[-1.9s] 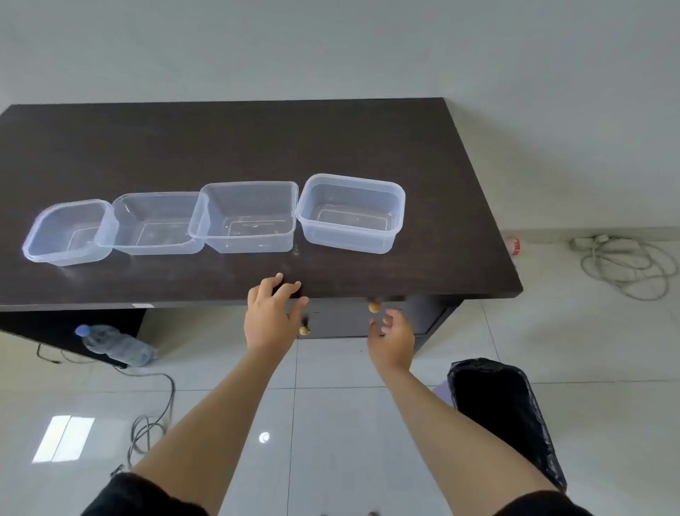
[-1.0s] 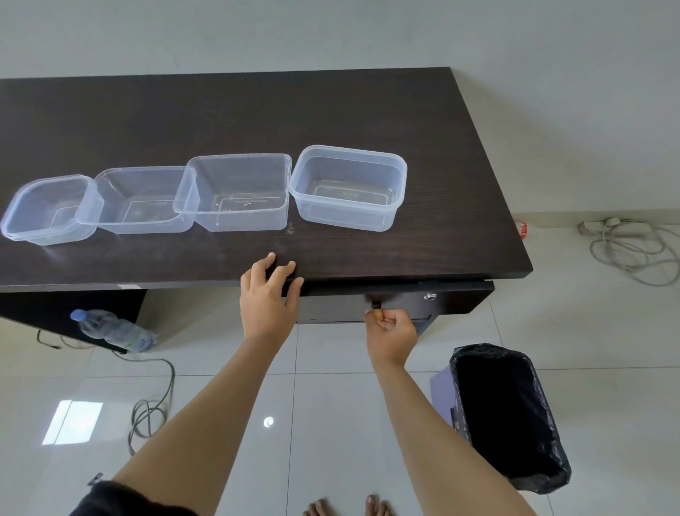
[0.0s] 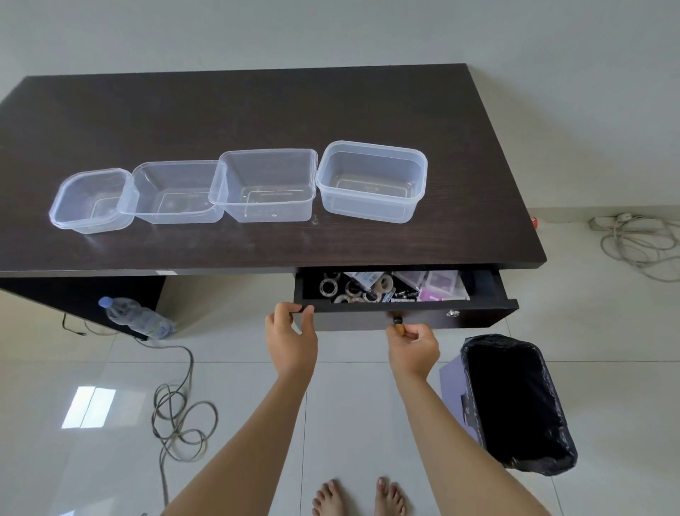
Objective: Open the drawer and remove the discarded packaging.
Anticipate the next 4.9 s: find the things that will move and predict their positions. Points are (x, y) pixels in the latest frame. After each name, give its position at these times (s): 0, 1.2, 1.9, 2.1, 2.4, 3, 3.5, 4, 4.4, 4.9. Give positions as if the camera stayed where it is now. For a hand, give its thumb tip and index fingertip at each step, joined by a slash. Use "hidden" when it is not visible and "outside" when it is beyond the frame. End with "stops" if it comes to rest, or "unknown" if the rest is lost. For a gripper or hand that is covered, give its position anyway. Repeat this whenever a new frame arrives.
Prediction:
dark desk drawer: (397, 296) (404, 341) stops
white package with red label: hidden (373, 343) (373, 343) (373, 343) (373, 343) (371, 351) (372, 349) (394, 340) (481, 348) (622, 390)
white and purple wrapper: hidden (406, 288) (406, 288) (406, 288) (406, 288) (405, 322) (432, 308) (468, 306) (582, 353) outside
left hand: (307, 307)/(301, 310) (308, 418)/(298, 413) (349, 385)/(331, 366) (382, 356)/(350, 320) (386, 364)/(353, 304) (378, 364)/(360, 332) (379, 358)/(360, 337) (408, 362)/(384, 344) (513, 382)/(483, 359) outside/(654, 393)
right hand: (394, 328)/(398, 331) (404, 431)/(410, 434) (425, 407)/(443, 402) (415, 364)/(442, 327) (413, 353)/(406, 282) (431, 342)/(401, 333) (451, 317)/(436, 304) (487, 320)/(481, 296) (603, 367)/(594, 343) outside

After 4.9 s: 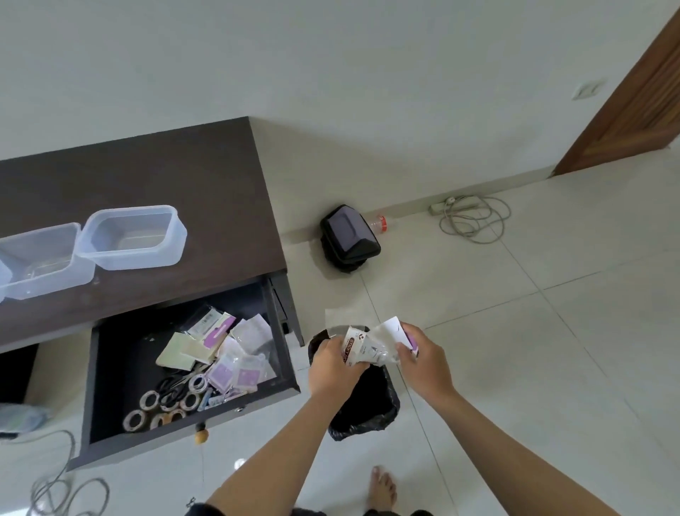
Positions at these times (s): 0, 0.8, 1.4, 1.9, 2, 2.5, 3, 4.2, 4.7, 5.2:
white package with red label: (359, 347) (357, 405) (361, 403) (361, 403) (361, 403) hidden hidden hidden hidden hidden
white and purple wrapper: (395, 336) (373, 387) (369, 378) hidden hidden hidden hidden hidden hidden hidden
clear package with purple barcode card: (210, 326) (210, 326) (210, 326) (210, 326) (210, 326) (210, 326) (210, 326) (177, 353) (168, 364) (244, 327)
clear and lilac plastic wrappers: (238, 371) (238, 371) (238, 371) (238, 371) (238, 371) (238, 371) (238, 371) (232, 378) (238, 366) (297, 314)
left hand: (368, 360)/(351, 344) (357, 411)/(345, 388) (364, 402)/(346, 375) (340, 380)/(333, 363) (319, 373)/(315, 358) (200, 380)/(196, 366) (185, 337)/(157, 318) (154, 362)/(153, 356) (143, 375)/(138, 375) (224, 335)/(218, 335)
right hand: (403, 345)/(397, 325) (379, 395)/(377, 371) (383, 399)/(386, 380) (367, 369)/(364, 354) (348, 360)/(343, 348) (261, 350)/(259, 344) (226, 375)/(242, 323) (232, 373)/(228, 349) (229, 355)/(230, 360) (293, 299)/(303, 313)

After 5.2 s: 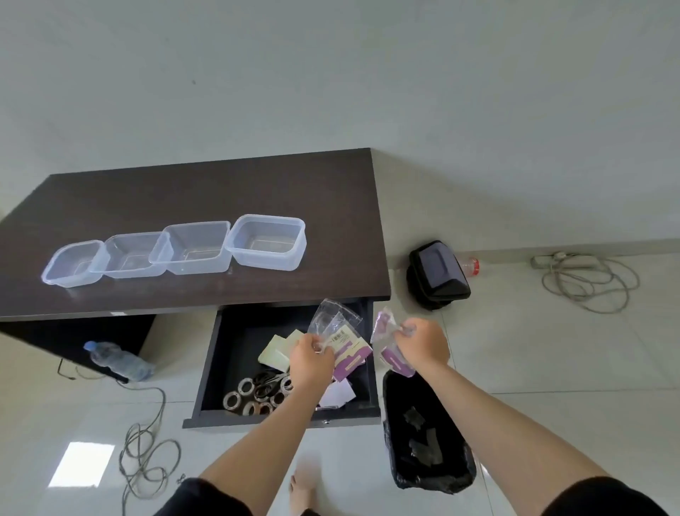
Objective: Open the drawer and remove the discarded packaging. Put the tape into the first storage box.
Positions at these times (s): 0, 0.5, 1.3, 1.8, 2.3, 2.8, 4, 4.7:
clear package with purple barcode card: (342, 343) (441, 397) (425, 438) (417, 438) (420, 436) (420, 436) hidden hidden
clear and lilac plastic wrappers: (391, 343) (470, 402) (442, 433) (428, 446) (430, 445) (430, 445) hidden hidden
tape roll with white core: hidden hidden hidden hidden (233, 401) (233, 401) (251, 388) (250, 387)
left hand: (329, 346)/(323, 345) (429, 394)/(428, 394) (417, 424)/(417, 421) (414, 436)/(401, 407) (432, 432)/(424, 411) (327, 373)/(332, 368) (244, 395)/(253, 380) (250, 395)/(249, 380)
right hand: (397, 329)/(405, 345) (499, 394)/(497, 404) (457, 423)/(455, 428) (433, 441)/(450, 411) (456, 434)/(460, 422) (376, 364)/(374, 365) (283, 393)/(291, 382) (284, 395)/(287, 386)

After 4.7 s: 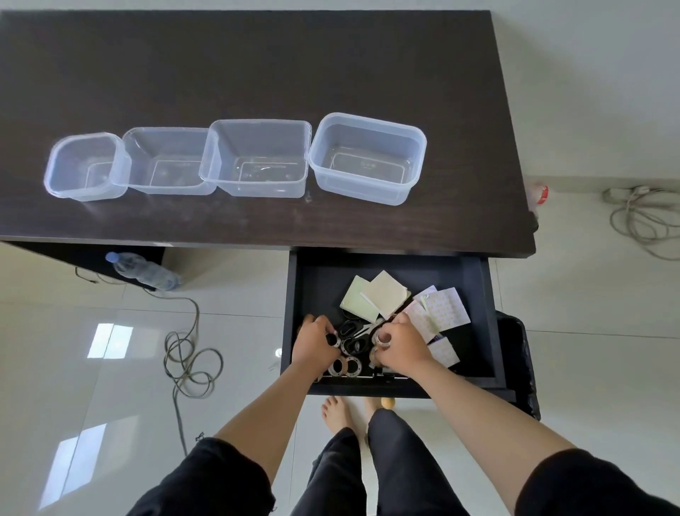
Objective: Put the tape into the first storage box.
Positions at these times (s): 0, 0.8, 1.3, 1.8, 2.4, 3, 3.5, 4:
tape roll with white core: (333, 339) (330, 346) (347, 350) (309, 298) (91, 200) (83, 176) (87, 185) (87, 185)
yellowish tape roll with white core: (381, 337) (389, 327) (406, 337) (353, 293) (157, 187) (111, 160) (93, 168) (93, 168)
tan tape roll: (376, 355) (384, 346) (398, 355) (345, 316) (141, 209) (96, 179) (96, 183) (97, 187)
left hand: (336, 350)/(333, 333) (333, 356)/(329, 341) (353, 363)/(344, 342) (316, 308)/(303, 281) (87, 203)/(80, 190) (65, 174)/(55, 142) (66, 170)/(68, 151) (195, 238)/(195, 222)
right hand: (376, 353)/(385, 347) (392, 340)/(401, 347) (410, 354)/(413, 358) (353, 310)/(351, 312) (132, 197)/(132, 192) (77, 160)/(69, 149) (95, 158)/(89, 147) (245, 250)/(244, 246)

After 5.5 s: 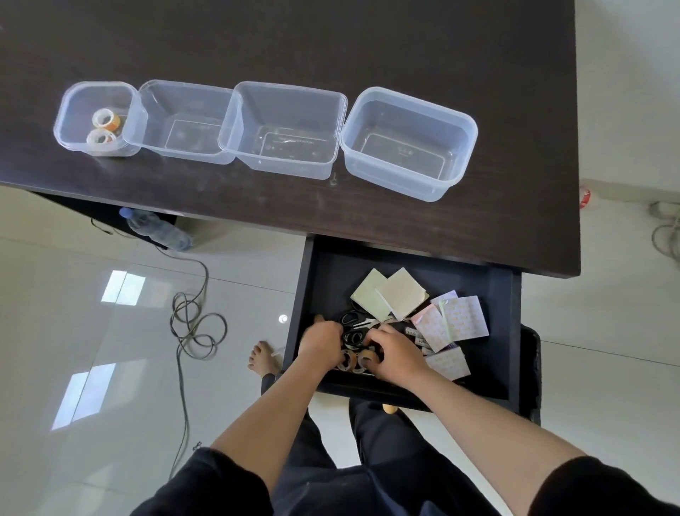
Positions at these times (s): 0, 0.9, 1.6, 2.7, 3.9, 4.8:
tan tape roll: hidden (343, 348) (343, 350) (344, 350) (187, 218) (111, 120)
orange-tan tape roll: (347, 360) (358, 362) (359, 362) (362, 361) (211, 221) (112, 114)
tan tape roll: (367, 359) (366, 354) (356, 340) (360, 339) (225, 191) (119, 98)
left hand: (339, 349)/(340, 337) (341, 342)/(345, 321) (341, 346)/(344, 327) (340, 345)/(346, 335) (155, 216)/(160, 209) (79, 117)/(91, 93)
right hand: (363, 359)/(365, 344) (358, 364)/(350, 330) (355, 364)/(356, 344) (369, 354)/(364, 343) (202, 223)/(204, 209) (100, 97)/(97, 99)

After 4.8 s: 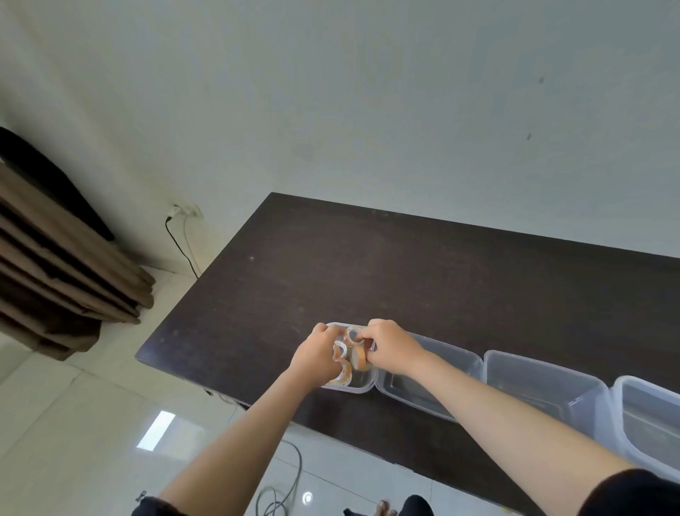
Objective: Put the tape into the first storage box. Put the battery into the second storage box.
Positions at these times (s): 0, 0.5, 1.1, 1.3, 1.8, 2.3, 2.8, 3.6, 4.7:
tan tape roll: (340, 350) (339, 353) (334, 372) (334, 372) (334, 372) hidden hidden hidden hidden
orange-tan tape roll: (359, 356) (355, 372) (355, 372) (355, 372) (355, 372) hidden hidden hidden hidden
tan tape roll: (355, 335) (360, 349) (361, 353) (361, 353) (361, 353) hidden hidden hidden hidden
left hand: (337, 359)/(343, 335) (338, 373)/(341, 348) outside outside outside outside outside outside outside
right hand: (365, 349)/(354, 346) (374, 356)/(365, 339) outside outside outside outside outside outside outside

